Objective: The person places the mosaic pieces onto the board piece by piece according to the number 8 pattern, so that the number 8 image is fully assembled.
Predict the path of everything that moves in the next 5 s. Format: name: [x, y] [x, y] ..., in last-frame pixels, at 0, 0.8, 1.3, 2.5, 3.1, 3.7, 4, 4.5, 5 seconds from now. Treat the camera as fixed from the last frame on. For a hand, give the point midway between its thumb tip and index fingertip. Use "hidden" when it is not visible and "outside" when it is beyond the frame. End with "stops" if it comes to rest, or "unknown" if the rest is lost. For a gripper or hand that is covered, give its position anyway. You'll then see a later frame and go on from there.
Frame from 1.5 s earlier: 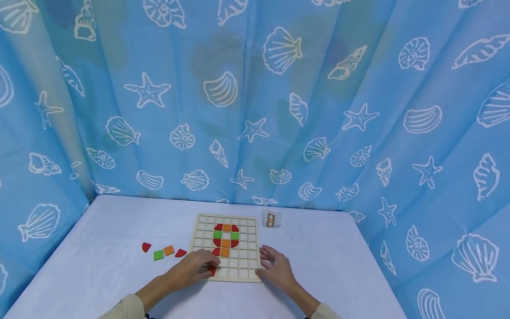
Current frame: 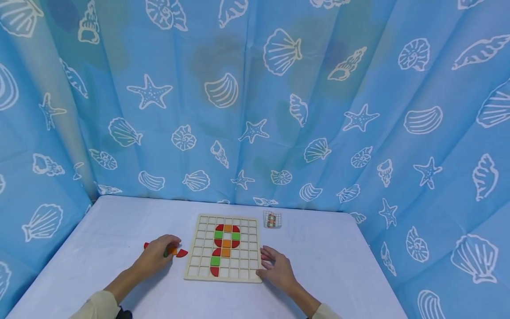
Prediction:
orange square mosaic piece: [173, 251] [178, 249] [205, 258] [225, 273] stops
red quarter-circle mosaic piece: [182, 253] [182, 253] [182, 253] [182, 253] [183, 253] [183, 253] [181, 252] [185, 250] [208, 256]
left hand: [186, 245] [190, 243] [216, 252] [235, 264] [217, 249] [192, 249] [193, 248] [197, 247] [219, 253]

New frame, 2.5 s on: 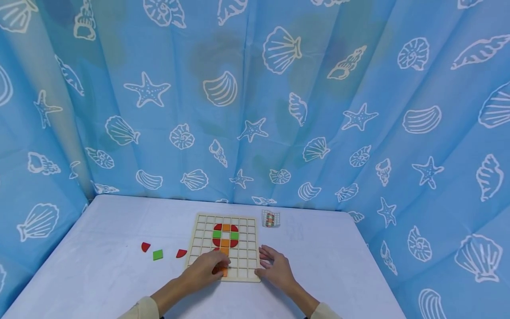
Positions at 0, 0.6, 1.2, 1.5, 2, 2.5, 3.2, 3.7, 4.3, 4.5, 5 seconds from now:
red quarter-circle mosaic piece: [181, 253] [181, 253] [181, 252] [179, 252] [183, 250] [207, 255] [230, 270] stops
left hand: [233, 264] [215, 249] [191, 249] [191, 248] [195, 246] [217, 252] [241, 267] [244, 265] [235, 257] [213, 251] [177, 247]

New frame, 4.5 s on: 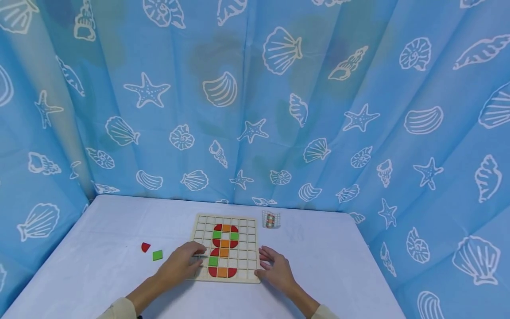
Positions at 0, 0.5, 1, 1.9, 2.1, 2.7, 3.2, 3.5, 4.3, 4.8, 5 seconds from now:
green square mosaic piece: [158, 255] [159, 252] [169, 257] [183, 253] [192, 252] [224, 258] [232, 261] stops
left hand: [213, 252] [177, 248] [184, 253] [195, 248] [204, 249] [234, 253] [243, 256] [243, 256] [186, 247] [158, 241] [161, 240]

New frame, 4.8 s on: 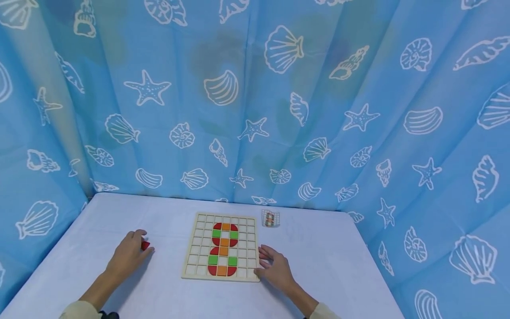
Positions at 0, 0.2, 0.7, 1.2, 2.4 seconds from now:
red quarter-circle mosaic piece: [145, 245] [150, 241] [156, 242] [158, 244] [217, 242]
left hand: [158, 240] [160, 238] [167, 235] [169, 241] [226, 239]

